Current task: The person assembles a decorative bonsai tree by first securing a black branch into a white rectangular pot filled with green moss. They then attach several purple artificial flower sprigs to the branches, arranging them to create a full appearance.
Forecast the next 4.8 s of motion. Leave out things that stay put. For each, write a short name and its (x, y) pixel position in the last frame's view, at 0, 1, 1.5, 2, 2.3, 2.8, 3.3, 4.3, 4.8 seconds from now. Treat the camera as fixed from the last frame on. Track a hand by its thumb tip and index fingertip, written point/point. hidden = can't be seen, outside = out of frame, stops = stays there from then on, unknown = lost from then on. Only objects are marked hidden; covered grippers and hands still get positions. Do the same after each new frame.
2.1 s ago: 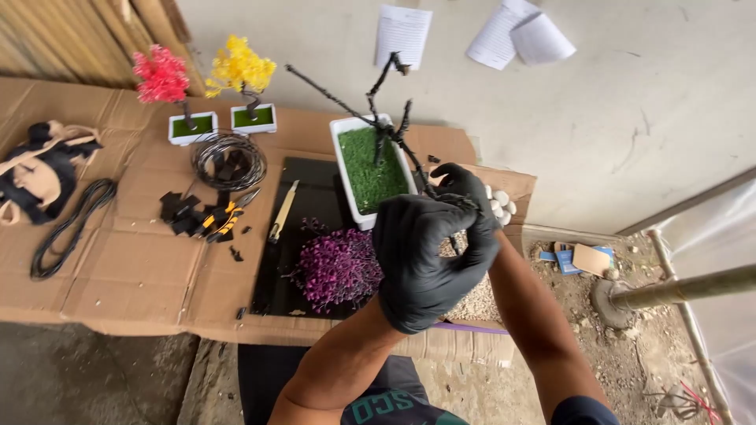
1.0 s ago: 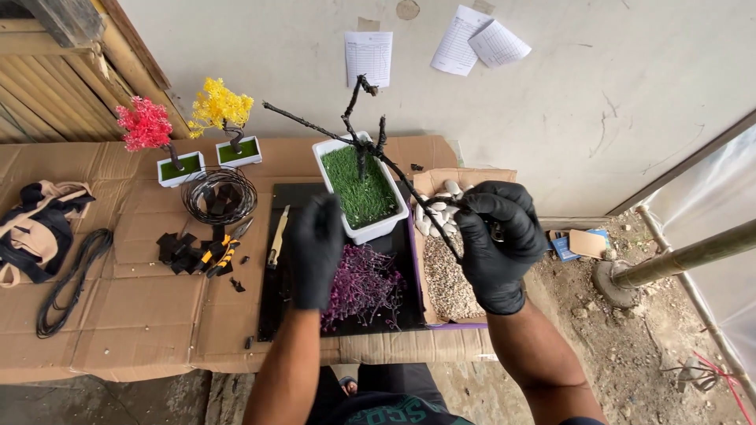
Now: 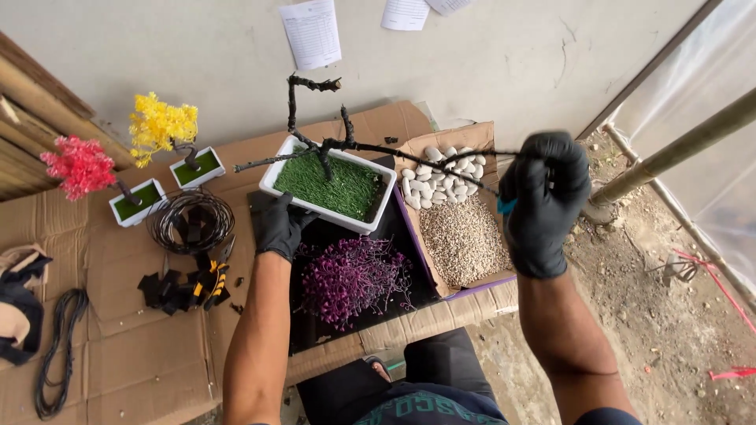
white rectangular pot with green moss and black branch: (328, 183) (343, 191) (354, 178) (368, 174) (376, 189) (351, 197) (348, 195) (369, 193) (363, 192)
blue lighter: (506, 205) (515, 87) (520, 80) (533, 96) (543, 132) hidden hidden hidden (565, 112)
left hand: (290, 190)/(288, 193) (336, 253)/(335, 247) (413, 184)/(402, 179) (394, 194)/(394, 191) (398, 222)/(397, 212) (551, 31)/(548, 26) (575, 50)/(567, 50) (568, 65)/(574, 68) (558, 66)/(570, 65)
right hand: (531, 153)/(530, 155) (529, 18)/(528, 20) (527, 16)/(529, 13) (539, 32)/(540, 30) (552, 62)/(551, 60) (551, 63)/(550, 57) (550, 68)/(554, 64) (556, 82)/(571, 86) (562, 77)/(566, 86)

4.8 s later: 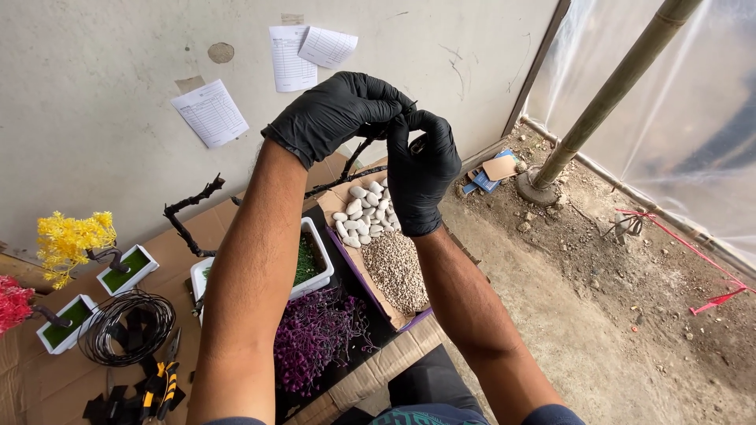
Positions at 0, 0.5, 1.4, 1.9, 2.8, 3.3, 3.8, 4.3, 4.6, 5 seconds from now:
white rectangular pot with green moss and black branch: (254, 268) (248, 269) (233, 283) (224, 282) (234, 275) (247, 275) (243, 275) (241, 279) stops
blue lighter: (417, 146) hidden hidden hidden hidden (448, 215) (451, 170) (435, 123) (431, 125) (428, 127)
left hand: (400, 108)/(411, 104) (405, 107)/(412, 105) (414, 137)/(416, 119) (407, 121)/(409, 112) (400, 116)/(404, 100) (402, 114)/(402, 96) (399, 118)/(402, 101) (396, 117)/(398, 104) stops
right hand: (405, 117)/(407, 125) (406, 115)/(412, 102) (412, 112)/(414, 120) (405, 102)/(399, 108) (443, 127)/(442, 136) (442, 195)/(439, 166) (427, 163)/(428, 154) (387, 110)/(402, 105) (394, 111)/(403, 108) (384, 109)/(397, 108)

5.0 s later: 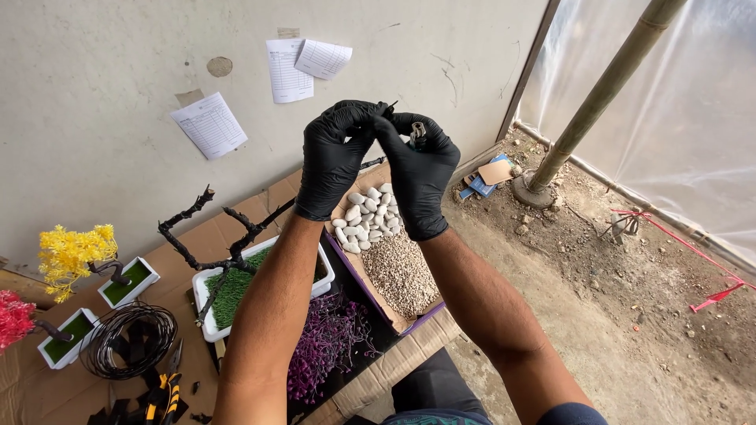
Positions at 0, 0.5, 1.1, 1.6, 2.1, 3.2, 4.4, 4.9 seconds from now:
white rectangular pot with green moss and black branch: (242, 287) (242, 288) (269, 272) (272, 270) (269, 267) (271, 262) (269, 267) (257, 277)
blue lighter: (418, 132) (417, 128) (416, 135) (409, 156) (402, 157) (396, 141) (401, 156) (425, 160)
left hand: (384, 120)/(383, 111) (387, 123)/(388, 114) (393, 109)/(392, 114) (393, 108)/(395, 114) (393, 107)/(394, 111) (394, 107)/(393, 108) (394, 107)/(391, 108) (398, 140)/(335, 62)
right hand: (376, 116)/(388, 115) (390, 117)/(391, 126) (385, 118)/(391, 129) (399, 162)/(394, 135) (412, 128)/(386, 172) (402, 122)/(383, 159) (410, 132)/(386, 169) (442, 143)/(412, 179)

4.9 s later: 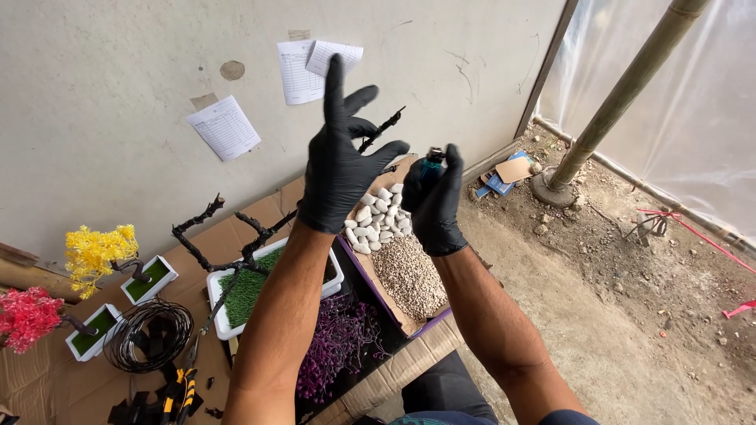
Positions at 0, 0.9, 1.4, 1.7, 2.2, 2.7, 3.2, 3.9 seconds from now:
white rectangular pot with green moss and black branch: (260, 283) (264, 287) (265, 284) (265, 283) (268, 284) (275, 283) stops
blue lighter: (432, 163) (431, 124) (436, 123) (439, 122) (443, 121) (381, 288) (334, 354) (313, 379)
left hand: (404, 144)/(336, 67) (372, 131)/(355, 113) (381, 136)/(373, 124) (381, 136)/(371, 124) (379, 139)/(365, 120) (344, 312)/(343, 302) (306, 399)/(297, 393) (301, 410)/(311, 405)
right hand: (451, 146)/(419, 183) (381, 122)/(402, 101) (390, 114)/(398, 105) (398, 108)/(402, 99) (407, 116)/(409, 101) (386, 298)/(372, 289) (351, 357)/(336, 353) (335, 386)/(322, 380)

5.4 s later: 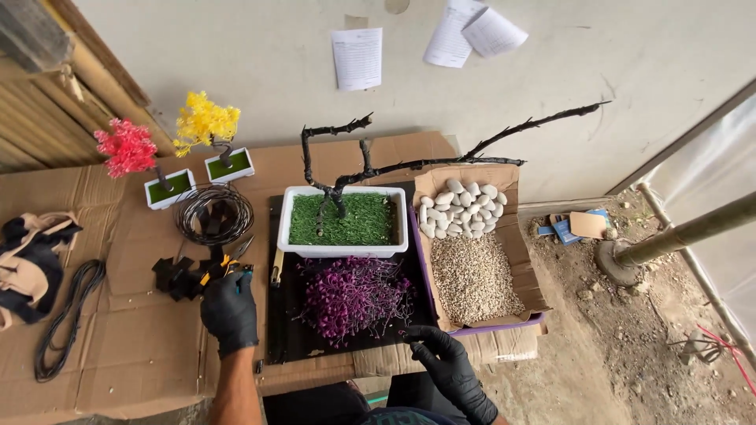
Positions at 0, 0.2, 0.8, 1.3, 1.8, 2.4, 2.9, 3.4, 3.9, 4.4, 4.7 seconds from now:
left hand: (249, 276)/(244, 279) (278, 269)/(276, 266) (289, 211)/(287, 215) (303, 217)/(288, 203) (352, 196)/(341, 187) stops
right hand: (412, 343)/(407, 331) (417, 301)/(415, 286) (395, 224)/(402, 214) (397, 214)/(404, 201) (341, 213)/(340, 192) (340, 206)/(340, 200) (342, 206)/(340, 200) (342, 203)/(340, 202) (341, 211)/(343, 204) (339, 213)/(343, 199) (342, 211)/(347, 198)

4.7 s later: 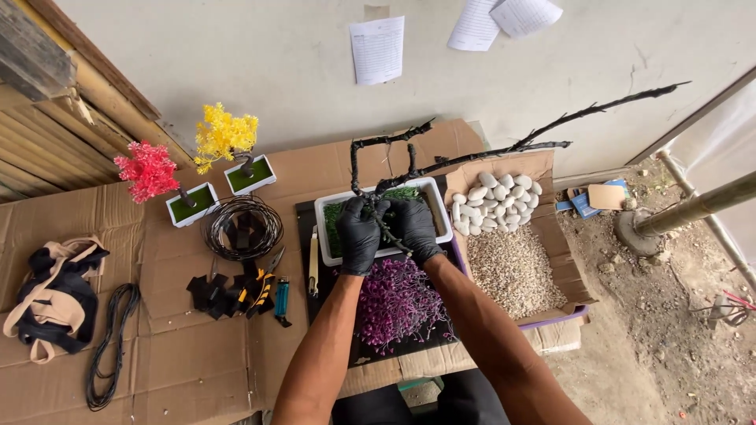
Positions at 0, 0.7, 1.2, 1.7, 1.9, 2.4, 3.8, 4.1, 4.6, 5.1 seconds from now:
purple artificial flower sprig: hidden hidden hidden hidden hidden hidden hidden (440, 291) (449, 290) (395, 300)
left hand: (389, 202)/(374, 202) (391, 204)/(377, 202) (335, 235)/(315, 230) (327, 237)/(323, 235) (326, 232)/(325, 232) (323, 236)/(323, 237) (430, 315)/(417, 290) (427, 313)/(412, 286) (442, 333)/(436, 320) (418, 317)/(416, 320)
right hand: (377, 220)/(380, 205) (378, 230)/(378, 207) (451, 220)/(462, 205) (439, 219)/(437, 214) (436, 213)/(435, 209) (430, 215)/(434, 209) (430, 279)/(428, 275) (444, 294)/(446, 282) (447, 320)/(453, 313) (437, 335)/(443, 328)

